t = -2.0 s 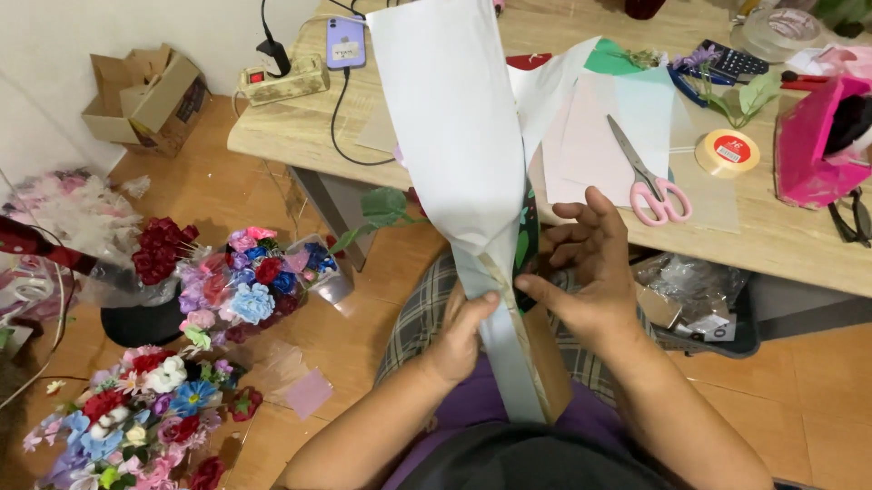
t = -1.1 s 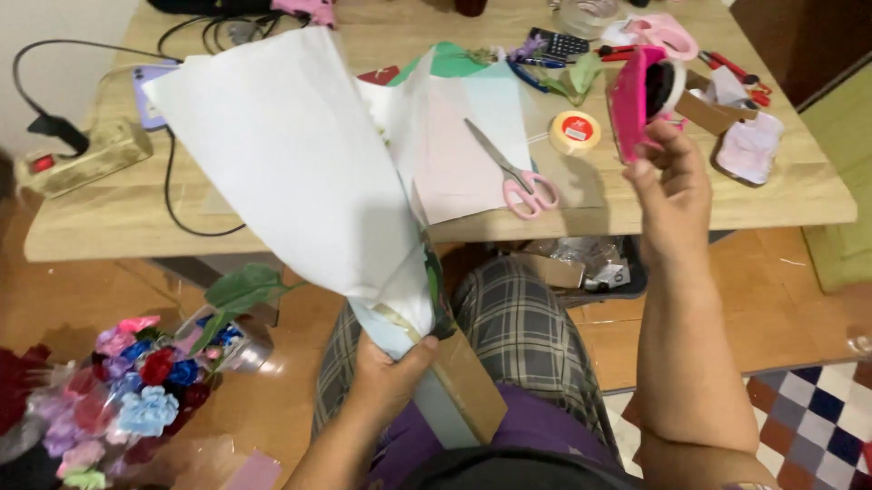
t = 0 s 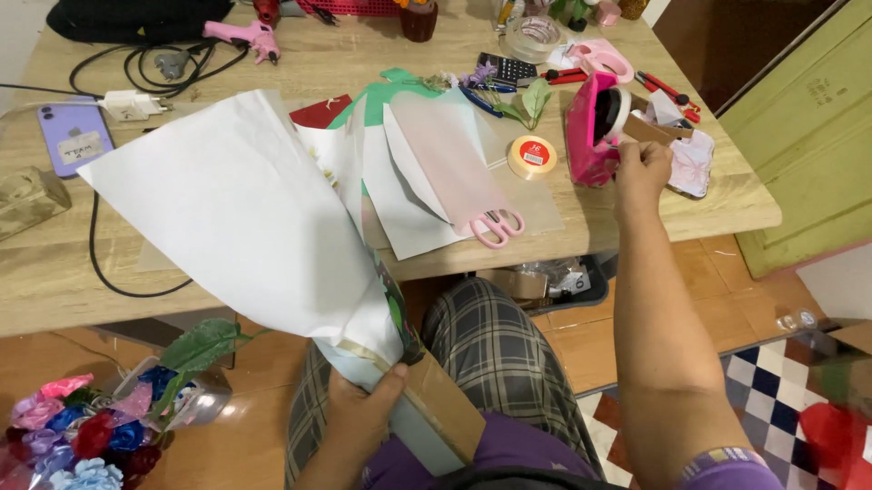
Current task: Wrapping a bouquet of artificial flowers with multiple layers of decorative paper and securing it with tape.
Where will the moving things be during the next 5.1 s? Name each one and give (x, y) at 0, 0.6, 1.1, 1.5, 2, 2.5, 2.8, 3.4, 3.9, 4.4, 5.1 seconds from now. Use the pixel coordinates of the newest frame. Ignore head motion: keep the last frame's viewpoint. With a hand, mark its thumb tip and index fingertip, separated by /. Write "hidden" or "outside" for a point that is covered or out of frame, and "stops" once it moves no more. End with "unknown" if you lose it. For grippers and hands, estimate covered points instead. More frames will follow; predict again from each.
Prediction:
left hand: (402, 367)/(375, 338) (399, 371)/(380, 332) (381, 383)/(375, 348) (426, 416)/(394, 345) (413, 422)/(378, 355) (430, 422)/(419, 372) (438, 426)/(422, 360) (448, 435)/(436, 380) (452, 446)/(435, 389) (437, 413)/(379, 358) (347, 447)/(305, 417)
right hand: (629, 145)/(631, 160) (612, 167)/(617, 162) (502, 251)/(504, 243) (395, 402)/(404, 359) (432, 412)/(426, 394) (427, 412)/(418, 410) (420, 383)/(410, 389) (412, 400)/(482, 306) (476, 385)/(500, 273) (433, 436)/(424, 326) (524, 314)/(492, 268)

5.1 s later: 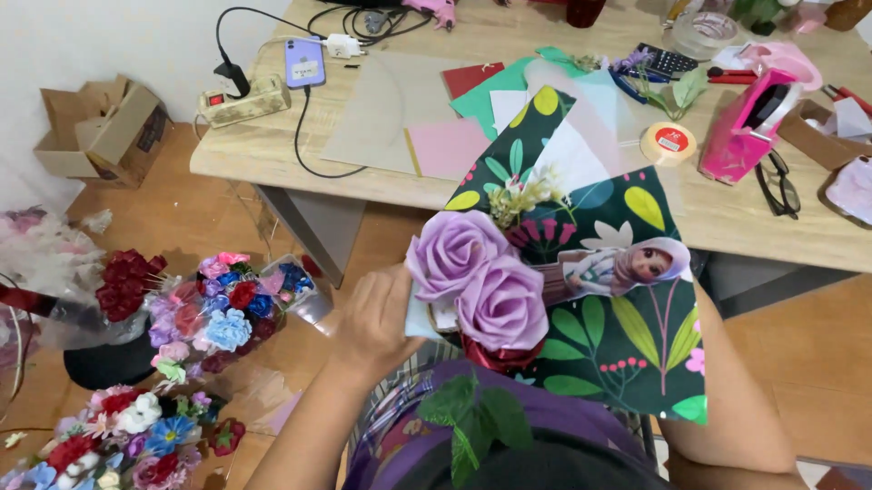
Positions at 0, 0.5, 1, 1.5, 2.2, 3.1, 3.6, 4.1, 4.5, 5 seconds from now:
left hand: (436, 306)/(417, 262) (394, 316)/(384, 274) (367, 304)/(380, 291) (411, 319)/(379, 273) (491, 275)/(427, 223) (492, 294)/(461, 252) (515, 309)/(486, 260) (476, 268)/(464, 244) (467, 268)/(449, 280) (476, 270)/(461, 281)
right hand: (619, 233)/(599, 198) (567, 255)/(570, 227) (571, 236)/(573, 223) (621, 150)/(608, 157) (460, 307)/(494, 274) (530, 278)/(518, 255) (535, 281)/(524, 258) (686, 152)/(764, 128) (718, 143)/(834, 132) (810, 128)/(825, 119)

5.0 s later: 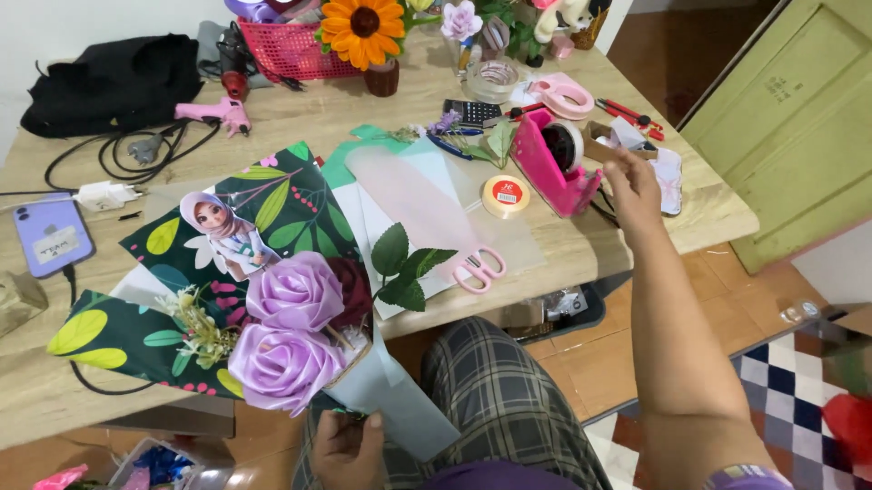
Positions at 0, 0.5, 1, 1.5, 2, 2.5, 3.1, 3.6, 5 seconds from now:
left hand: (377, 411)/(365, 430) (385, 421)/(370, 414) (388, 419)/(371, 396) (381, 416)/(371, 412) (380, 439)/(368, 435) (368, 455)/(333, 412) (400, 453)/(342, 420) (394, 462)/(333, 433) (400, 468)/(356, 438)
right hand: (609, 163)/(616, 149) (596, 165)/(597, 174) (604, 163)/(603, 174) (594, 182)/(592, 187) (592, 188)/(590, 187) (557, 215)/(563, 221) outside/(391, 455) outside/(394, 475) (408, 461)/(454, 408)

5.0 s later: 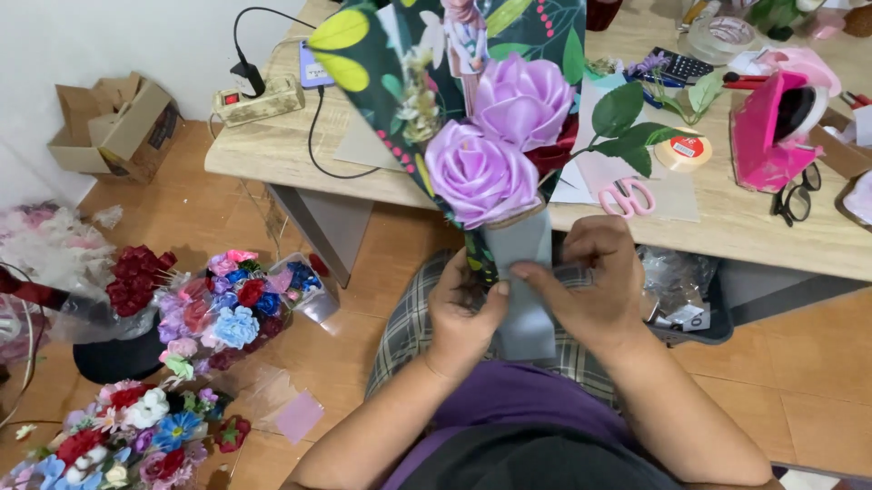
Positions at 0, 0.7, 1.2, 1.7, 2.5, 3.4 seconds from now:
left hand: (503, 284)/(482, 246) (529, 289)/(475, 215) unknown
right hand: (519, 269)/(573, 244) (560, 269)/(631, 207) (584, 236)/(656, 188) (586, 242)/(650, 201) (532, 233)/(554, 185) (695, 89)/(696, 81)

